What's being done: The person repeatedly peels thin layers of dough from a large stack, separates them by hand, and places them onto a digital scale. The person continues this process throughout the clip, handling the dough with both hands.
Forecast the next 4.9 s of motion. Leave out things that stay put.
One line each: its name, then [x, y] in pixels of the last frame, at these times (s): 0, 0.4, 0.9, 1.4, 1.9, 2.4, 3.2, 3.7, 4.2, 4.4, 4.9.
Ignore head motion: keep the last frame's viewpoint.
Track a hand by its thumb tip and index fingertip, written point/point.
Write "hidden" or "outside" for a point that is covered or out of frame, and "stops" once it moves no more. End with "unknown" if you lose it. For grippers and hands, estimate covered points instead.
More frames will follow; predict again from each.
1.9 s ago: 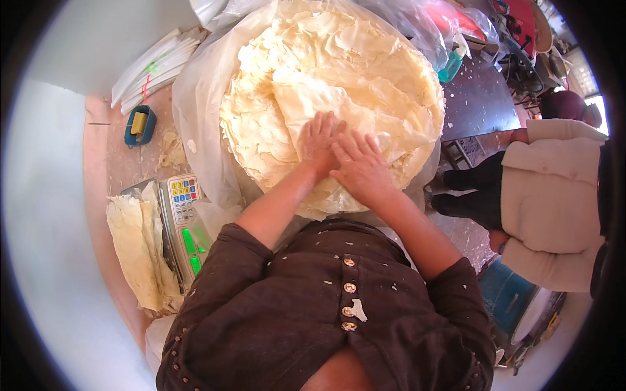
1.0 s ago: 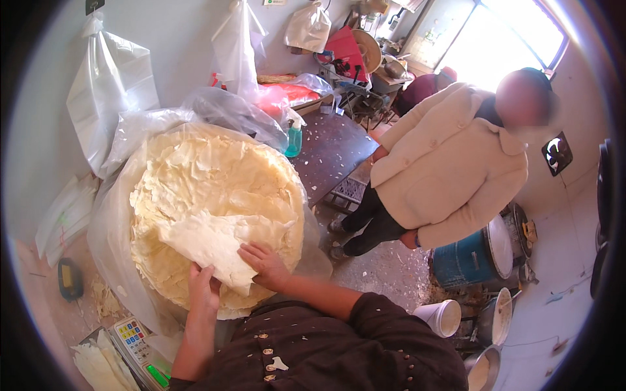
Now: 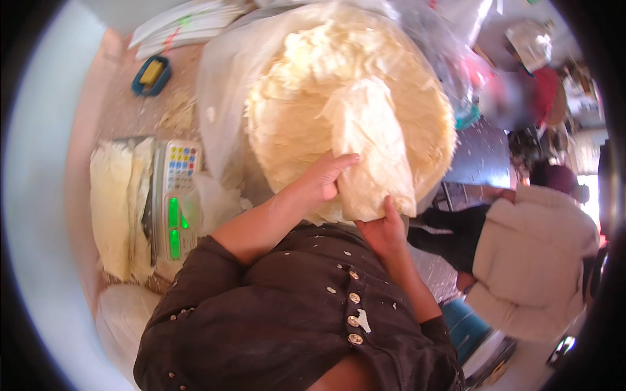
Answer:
thin pale dough sheet: [370, 149] [172, 121] [110, 211] [109, 205] stops
thin pale dough sheet: [308, 112] [308, 112] [308, 112] [308, 112] [346, 138] [350, 132] [357, 103] [346, 119] [344, 113] [335, 120] [339, 120]
left hand: [359, 156]/[365, 150] [184, 121]/[190, 99] [109, 196]/[108, 192] [120, 187]/[126, 172] [328, 212]/[336, 200] [347, 174]/[341, 173] [315, 128]/[319, 128] [281, 128]/[275, 117] [309, 175]/[316, 154] [303, 187]/[311, 171] [306, 165]/[313, 161]
right hand: [392, 195]/[373, 181] [368, 193]/[342, 177] [352, 192]/[336, 182] [351, 217]/[351, 202] [344, 222]/[346, 216] [369, 226]/[370, 217] [398, 141]/[411, 121] [381, 134]/[380, 121] [396, 117]/[400, 98] [383, 112]/[385, 94] [369, 144]/[372, 122]

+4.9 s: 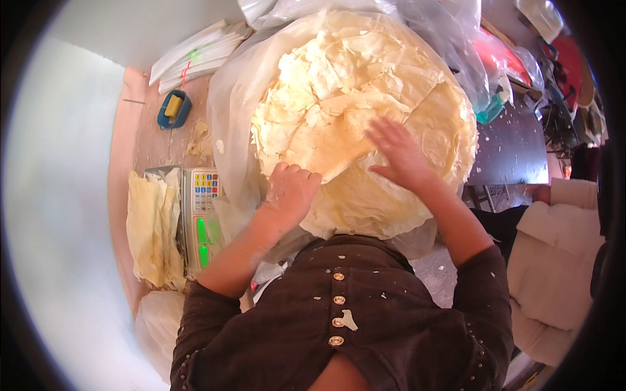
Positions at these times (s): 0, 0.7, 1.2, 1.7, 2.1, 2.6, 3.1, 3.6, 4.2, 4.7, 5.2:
thin pale dough sheet: [337, 137] [344, 127] [360, 152] [380, 162] [373, 170] [398, 163] [386, 153] [304, 144] [142, 232] stops
thin pale dough sheet: [367, 200] [367, 200] [367, 200] [367, 200] [367, 200] [367, 200] [367, 200] [367, 200] [367, 200] [367, 200] [330, 163]
left hand: [308, 186]/[315, 181] [265, 192]/[275, 187] [350, 250]/[368, 243] [335, 176]/[360, 172] [339, 162]/[346, 165] [394, 168]/[406, 142] [363, 153]/[357, 135] [291, 169]/[290, 140] [122, 233]/[120, 214] [130, 230]/[127, 218] [226, 197]/[232, 174]
right hand: [378, 155]/[376, 133] [381, 162]/[371, 136] [369, 181]/[354, 177] [386, 204]/[388, 187] [353, 217]/[357, 177] [406, 187]/[391, 176] [414, 190]/[394, 175] [356, 207]/[342, 187] [350, 205]/[338, 198] [371, 218]/[371, 209] [351, 230]/[352, 225]

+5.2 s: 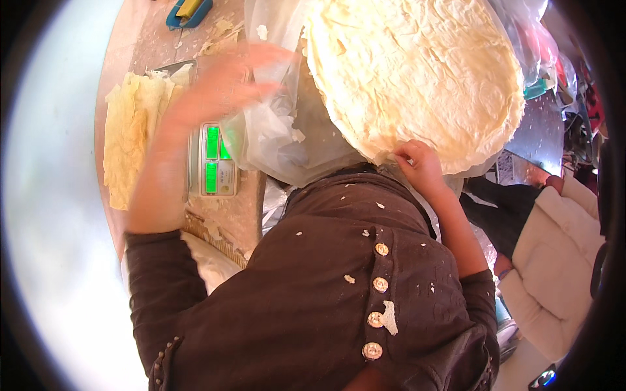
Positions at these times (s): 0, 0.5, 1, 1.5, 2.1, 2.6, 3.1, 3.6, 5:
thin pale dough sheet: [413, 73] [426, 78] [431, 80] [425, 77] [423, 77] [449, 79] [458, 78] [455, 76] [450, 68]
left hand: [266, 90]/[281, 61] [371, 146]/[369, 138] [388, 125]/[379, 121] [391, 165]/[390, 161] [390, 165]/[388, 160] [409, 164]/[414, 159] [471, 142]/[466, 122] [463, 127]/[457, 128] [463, 92]/[458, 93]
right hand: [397, 159]/[399, 154] [416, 155]/[417, 149] [408, 159]/[415, 149] [408, 136]/[416, 140] [447, 100]/[452, 110] [463, 178]/[459, 175] [444, 152]/[453, 139] [462, 147]/[467, 144] [481, 112]/[486, 109]

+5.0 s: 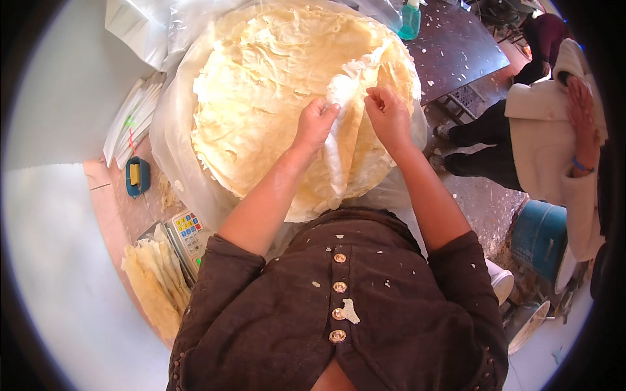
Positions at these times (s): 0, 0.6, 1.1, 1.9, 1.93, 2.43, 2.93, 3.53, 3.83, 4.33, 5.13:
thin pale dough sheet: [298, 108] [299, 112] [298, 113] [299, 108] [298, 108] [301, 103] [305, 106] [292, 109] [300, 106] [317, 120] [388, 118]
left hand: [338, 105]/[336, 108] [363, 115]/[362, 120] [342, 107]/[343, 111] [368, 139]/[367, 133] [362, 138]/[362, 133] [224, 123]/[215, 109] [209, 118]/[205, 113] [250, 119]/[253, 120] [249, 110]/[252, 109] [236, 110]/[231, 98] [262, 119]/[254, 101]
right hand: [368, 102]/[371, 95] [363, 127]/[363, 129] [374, 126]/[373, 129] [384, 107]/[388, 96] [384, 106]/[389, 94] [362, 108]/[364, 78] [349, 73]/[354, 48] [243, 96]/[252, 95] [248, 97]/[252, 95] [351, 79]/[345, 78] [483, 130]/[476, 126]

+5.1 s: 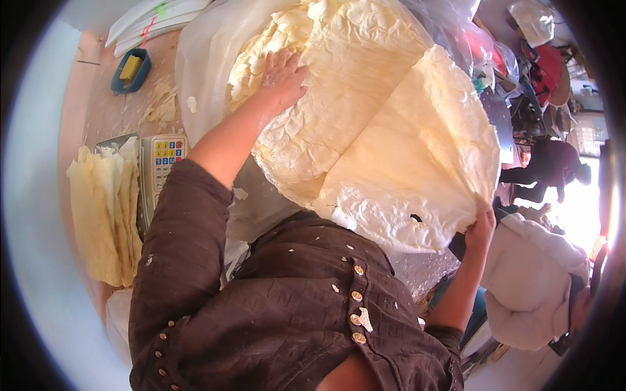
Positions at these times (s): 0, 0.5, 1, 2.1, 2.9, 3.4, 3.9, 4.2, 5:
thin pale dough sheet: [411, 152] [400, 144] [403, 143] [456, 240] [356, 135] [357, 125] [352, 131] [383, 137] [365, 136]
left hand: [307, 86]/[308, 64] [359, 168]/[354, 136] [351, 165]/[345, 142] [371, 234]/[372, 224] [309, 211]/[310, 208] [342, 169]/[373, 161] [326, 154]/[355, 154] [368, 107]/[390, 101] [356, 135]/[364, 136]
right hand: [480, 204]/[475, 198] [439, 106]/[434, 90] [439, 79]/[436, 83] [581, 225]/[580, 214] [330, 213]/[321, 165] [377, 151]/[350, 145] [370, 189]/[372, 156] [367, 163]/[365, 147] [404, 170]/[371, 161]

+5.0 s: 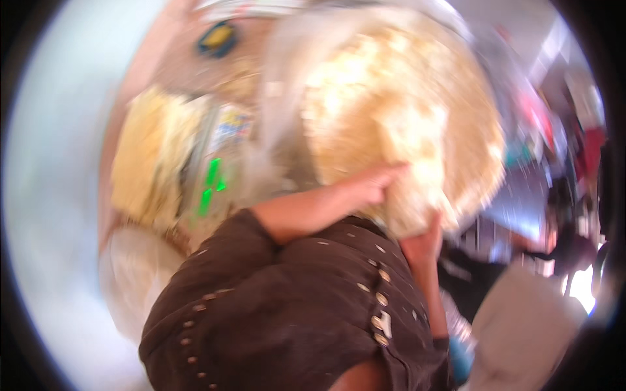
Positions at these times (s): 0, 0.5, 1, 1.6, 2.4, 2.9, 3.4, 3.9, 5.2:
thin pale dough sheet: [416, 166] [175, 70] [134, 148] stops
thin pale dough sheet: [367, 122] [367, 122] [367, 122] [367, 122] [437, 148] [440, 151] [430, 147] [444, 132] [412, 106]
left hand: [408, 162]/[414, 167] [163, 86]/[164, 72] [149, 138]/[140, 134] [325, 162]/[331, 148] [430, 209]/[441, 196] [433, 200]/[432, 199] [412, 134]/[417, 139] [426, 169]/[422, 152] [375, 154]/[376, 140]
right hand: [440, 208]/[413, 191] [395, 186]/[384, 183] [412, 200]/[393, 181] [383, 216]/[385, 208] [430, 224]/[440, 212] [436, 219]/[442, 208] [439, 212]/[443, 202] [441, 176]/[448, 161] [445, 109]/[442, 97]

